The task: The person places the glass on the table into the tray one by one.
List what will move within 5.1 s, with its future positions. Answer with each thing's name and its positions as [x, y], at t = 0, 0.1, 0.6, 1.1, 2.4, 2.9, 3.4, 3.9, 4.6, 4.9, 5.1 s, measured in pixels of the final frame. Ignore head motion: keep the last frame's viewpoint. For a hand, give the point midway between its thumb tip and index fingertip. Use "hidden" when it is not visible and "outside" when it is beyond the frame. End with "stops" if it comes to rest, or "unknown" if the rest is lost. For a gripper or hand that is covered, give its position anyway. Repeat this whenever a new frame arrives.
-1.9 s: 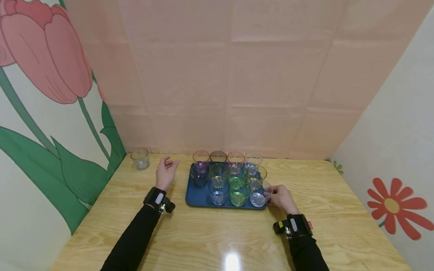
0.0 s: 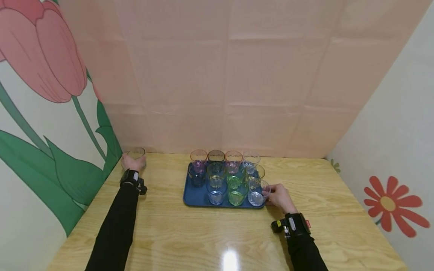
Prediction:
clear gray-tinted glass: [138, 157] [137, 157] [139, 158] [144, 162] [152, 170] [162, 173] [173, 175] [181, 179] [192, 188] stops
left hand: [147, 154] [147, 153] [150, 154] [155, 156] [166, 162] [176, 164] [189, 169] [199, 174] [207, 186] stops

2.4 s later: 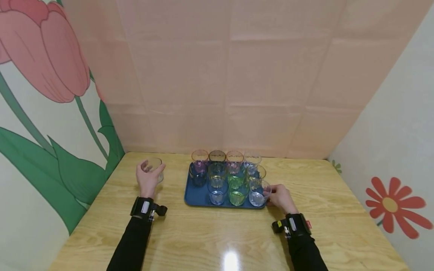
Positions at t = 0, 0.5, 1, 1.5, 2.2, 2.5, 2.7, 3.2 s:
clear gray-tinted glass: [154, 170] [163, 173] [174, 175] [182, 179] [193, 188] [195, 189] stops
left hand: [168, 162] [177, 164] [190, 169] [200, 174] [208, 186] stops

